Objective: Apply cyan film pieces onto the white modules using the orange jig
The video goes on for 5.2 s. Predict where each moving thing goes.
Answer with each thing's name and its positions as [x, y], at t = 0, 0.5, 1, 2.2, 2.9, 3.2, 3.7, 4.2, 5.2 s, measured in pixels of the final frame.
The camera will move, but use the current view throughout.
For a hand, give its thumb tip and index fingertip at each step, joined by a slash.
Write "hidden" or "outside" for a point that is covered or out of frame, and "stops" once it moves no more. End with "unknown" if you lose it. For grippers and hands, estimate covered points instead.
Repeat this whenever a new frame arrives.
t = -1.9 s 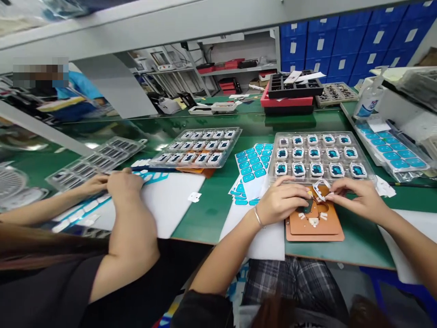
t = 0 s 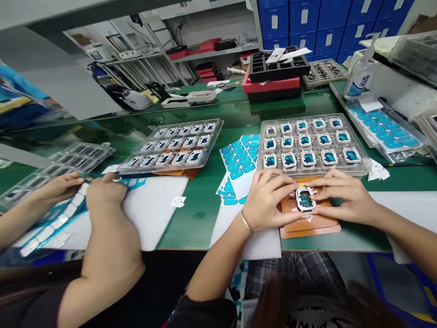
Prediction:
white square module: [305, 200] [305, 201] [307, 199] [331, 171] [311, 192] [313, 195] [315, 202] [316, 209] [320, 221]
left hand: [309, 221]/[301, 189] [309, 219]/[300, 192] [310, 226]/[311, 186] [234, 153]/[204, 134] [317, 206]/[312, 180] [319, 216]/[317, 185] [315, 214]/[321, 194] [320, 226]/[325, 203] [318, 237]/[325, 214]
right hand: [313, 208]/[312, 203] [313, 208]/[311, 205] [314, 209]/[310, 193] [343, 167]/[330, 172] [320, 197]/[304, 180] [321, 202]/[303, 178] [323, 199]/[302, 181] [322, 207]/[302, 188] [324, 210]/[302, 198]

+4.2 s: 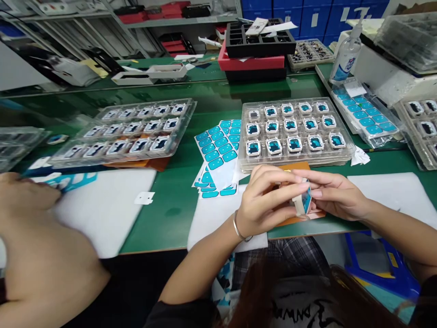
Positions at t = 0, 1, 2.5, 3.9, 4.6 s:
white square module: [303, 197] [307, 209] [309, 220] stops
left hand: [307, 214]/[313, 189] [305, 225]/[312, 201] [306, 232]/[305, 215] [318, 247]/[313, 205] [322, 248]/[320, 204]
right hand: [308, 194]/[288, 175] [311, 197]/[288, 185] [313, 205]/[297, 200] [310, 206]/[311, 200] [309, 210]/[314, 199]

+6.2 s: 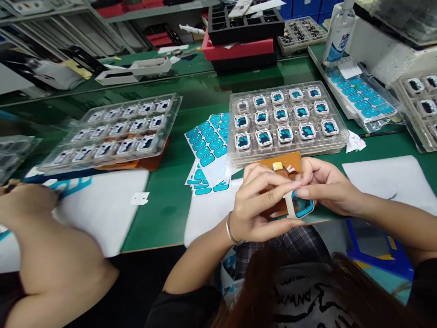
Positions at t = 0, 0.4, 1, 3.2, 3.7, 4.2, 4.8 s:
white square module: [300, 203] [301, 205] [279, 189] hidden hidden [295, 183] [288, 188]
left hand: [306, 226]/[308, 187] [302, 224]/[310, 187] [265, 188]/[290, 177] unknown
right hand: [295, 192]/[307, 186] [293, 197]/[306, 186] [298, 204]/[287, 185] unknown

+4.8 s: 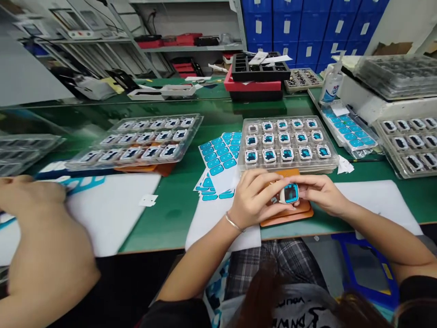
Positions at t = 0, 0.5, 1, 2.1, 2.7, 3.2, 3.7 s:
white square module: [290, 193] [293, 194] [293, 189] [291, 178] [250, 123] [251, 125] [242, 103]
clear tray of cyan-filmed modules: [286, 142] [286, 142] [286, 142] [286, 142] [286, 142] [286, 140] [281, 118]
left hand: [297, 207]/[291, 179] [297, 211]/[299, 181] [293, 197]/[294, 172] [291, 191]/[289, 165] [246, 154]/[241, 145] [251, 155]/[250, 149] [204, 139]/[226, 132]
right hand: [297, 192]/[287, 181] [297, 190]/[284, 184] [298, 185]/[289, 178] [300, 181]/[294, 170] [243, 122]/[244, 115] [324, 133]/[327, 134] [327, 125]/[328, 121]

